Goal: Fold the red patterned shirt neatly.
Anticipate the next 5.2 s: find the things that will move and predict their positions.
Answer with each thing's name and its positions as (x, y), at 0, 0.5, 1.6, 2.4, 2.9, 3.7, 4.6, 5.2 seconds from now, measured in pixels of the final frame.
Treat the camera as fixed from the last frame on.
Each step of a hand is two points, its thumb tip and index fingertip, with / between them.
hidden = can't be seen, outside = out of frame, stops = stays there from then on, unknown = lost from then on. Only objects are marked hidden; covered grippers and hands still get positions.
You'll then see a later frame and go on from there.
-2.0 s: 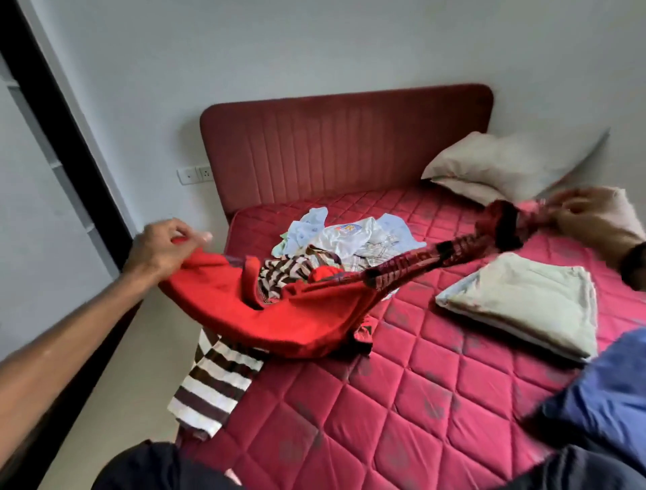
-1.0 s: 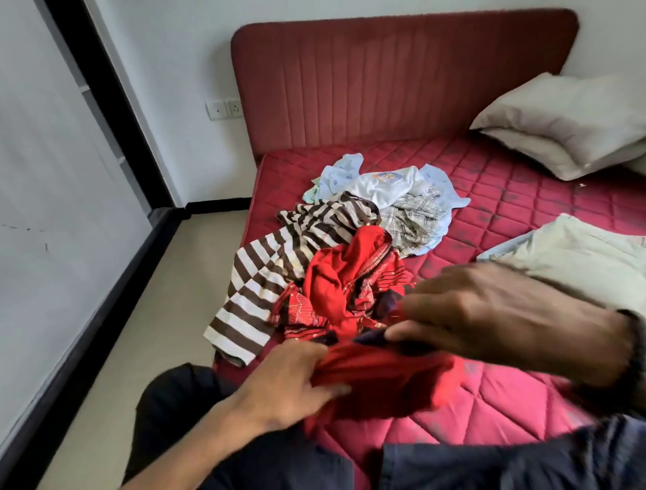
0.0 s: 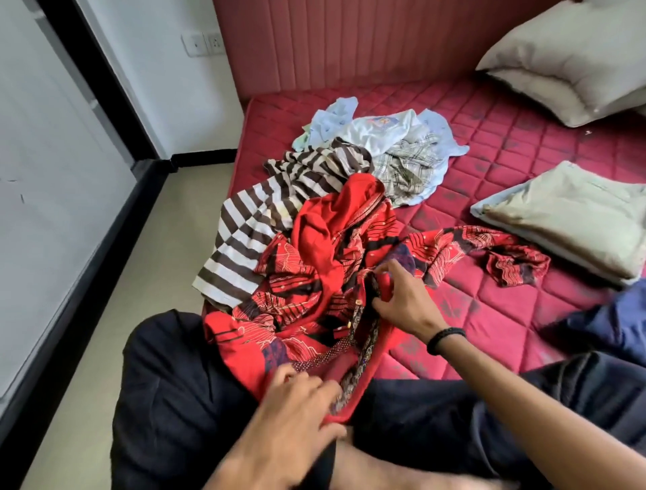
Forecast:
red patterned long-sleeve shirt: (323, 293) (343, 189) (381, 91) (377, 223) (379, 259) (378, 255) stops
left hand: (350, 457)/(330, 420) (216, 94)/(226, 108) (237, 25)/(213, 26) (311, 281)/(309, 281) (338, 371)/(323, 326) (388, 330)/(392, 332) (385, 333)/(389, 330) (374, 309)/(377, 314)
right hand: (374, 300)/(378, 277) outside (590, 48)/outside (427, 306)/(441, 309) (422, 416)/(417, 390) (401, 341)/(402, 331) (393, 333)/(395, 332) (385, 316)/(398, 311)

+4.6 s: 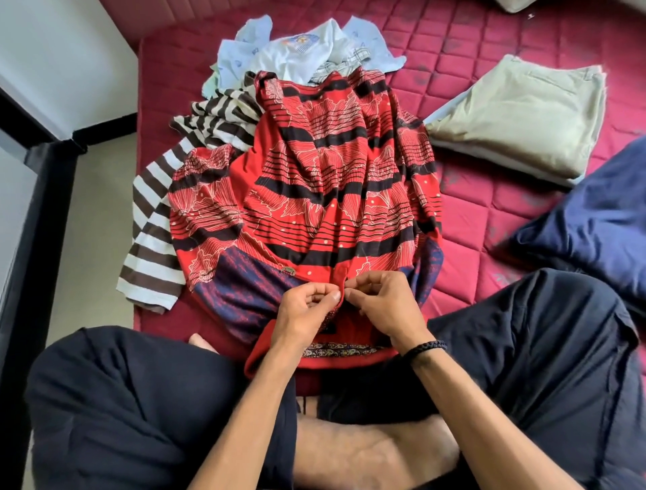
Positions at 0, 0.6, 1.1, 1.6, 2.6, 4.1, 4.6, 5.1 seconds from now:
left hand: (336, 294)/(339, 291) (320, 271)/(323, 277) (329, 298)/(313, 286) (327, 362)/(324, 352) (327, 316)/(331, 316) (321, 268)/(321, 268) (313, 299)/(312, 303) (317, 301)/(321, 304)
right hand: (345, 292)/(346, 291) (332, 277)/(344, 269) (361, 303)/(371, 276) (360, 396)/(353, 390) (343, 314)/(344, 321) (330, 269)/(341, 261) (331, 313)/(325, 310) (322, 314)/(318, 305)

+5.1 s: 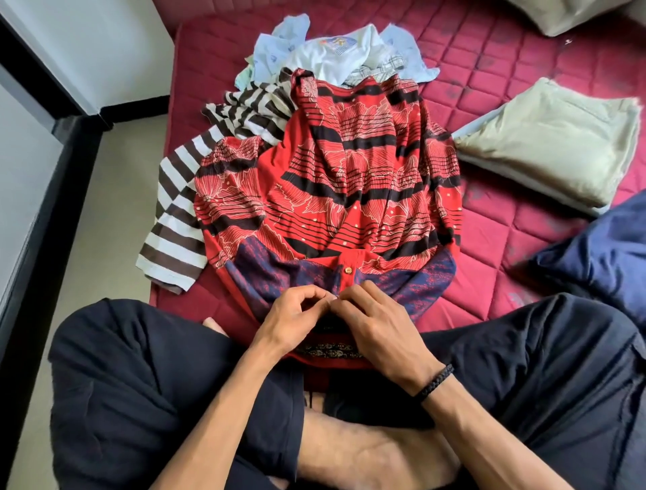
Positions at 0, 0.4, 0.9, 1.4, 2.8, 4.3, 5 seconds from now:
red patterned long-sleeve shirt: (338, 207) (338, 206) (335, 205) (333, 207) (327, 210) outside (336, 200)
left hand: (332, 299)/(336, 302) (328, 299)/(337, 300) (338, 292)/(337, 302) (335, 301)/(339, 308) (180, 271)/(194, 268) outside (87, 116)/(98, 94)
right hand: (339, 312)/(334, 302) (345, 309)/(336, 308) (338, 310)/(335, 306) (339, 313)/(332, 309) (221, 281)/(204, 283) unknown

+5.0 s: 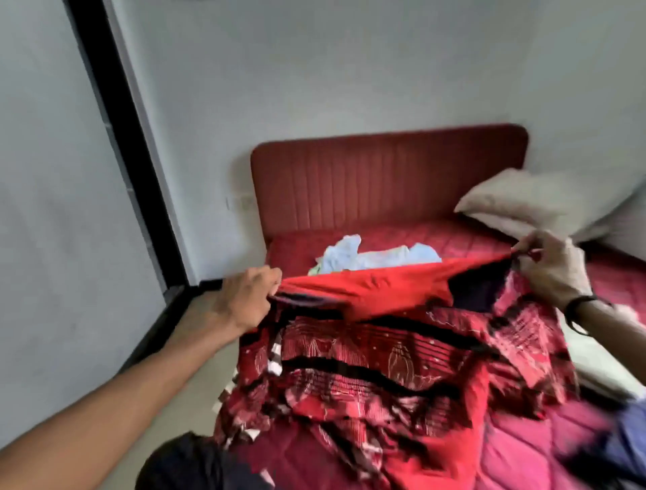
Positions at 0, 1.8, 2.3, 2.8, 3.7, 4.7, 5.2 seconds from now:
red patterned long-sleeve shirt: (389, 364) (370, 205) (311, 249) (487, 270) (432, 334) (380, 385) (399, 388)
left hand: (253, 302)/(267, 293) outside (179, 22)/outside (359, 122)/(353, 124) (333, 269)/(338, 265) (334, 367)/(342, 359) outside/(301, 483)
right hand: (522, 264)/(519, 255) outside (548, 95)/(531, 90) outside (363, 397)/(363, 385) (426, 421)/(429, 417) (559, 423)/(588, 421)

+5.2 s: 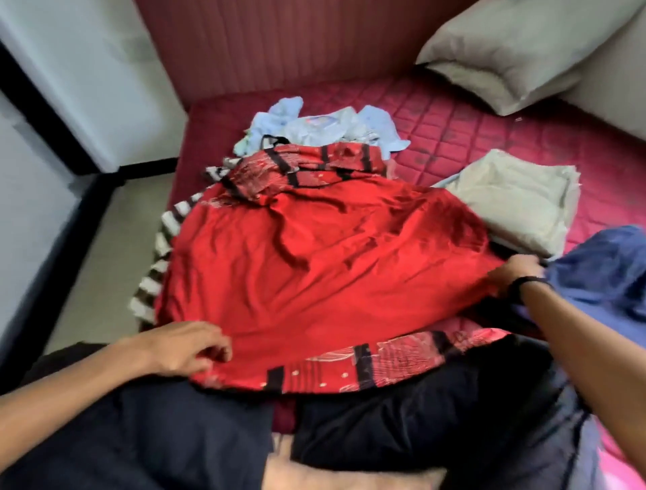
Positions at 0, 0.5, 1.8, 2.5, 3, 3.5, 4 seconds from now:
red patterned long-sleeve shirt: (328, 268) (338, 265) (323, 227) (312, 261) (301, 267) (294, 284) (291, 272)
left hand: (207, 376)/(224, 365) (199, 377)/(201, 354) (200, 323)/(199, 303) (135, 341)/(139, 332) (185, 287)/(167, 287) (172, 287)/(166, 278) (166, 286)/(172, 276)
right hand: (481, 283)/(507, 278) (500, 283)/(521, 279) (450, 275)/(432, 256) (482, 299)/(474, 292) (426, 361)/(424, 343) outside (450, 488)/(425, 487)

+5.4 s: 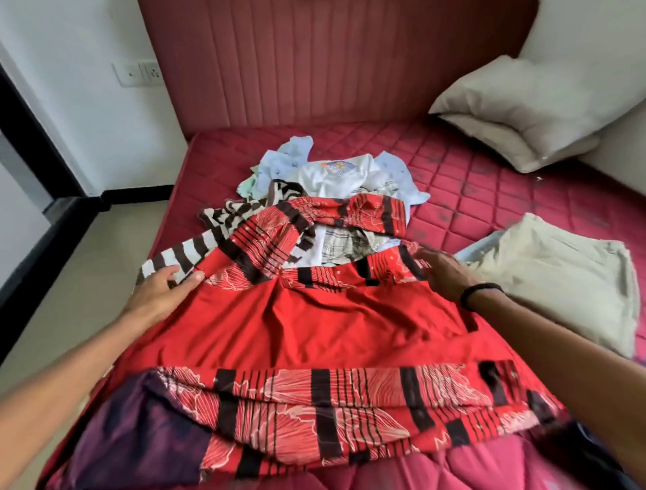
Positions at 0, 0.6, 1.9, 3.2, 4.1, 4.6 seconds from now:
red patterned long-sleeve shirt: (313, 338) (310, 332) (309, 381) (312, 376) (317, 391) (312, 388)
left hand: (205, 273)/(183, 272) (166, 245)/(158, 248) (83, 454)/(85, 436) (133, 443)/(119, 429) (145, 397)/(132, 395) (455, 419)/(428, 366)
right hand: (424, 269)/(416, 264) (436, 247)/(443, 243) (507, 418)/(473, 379) (335, 243)/(351, 242) (484, 343)/(500, 343) (478, 362)/(487, 365)

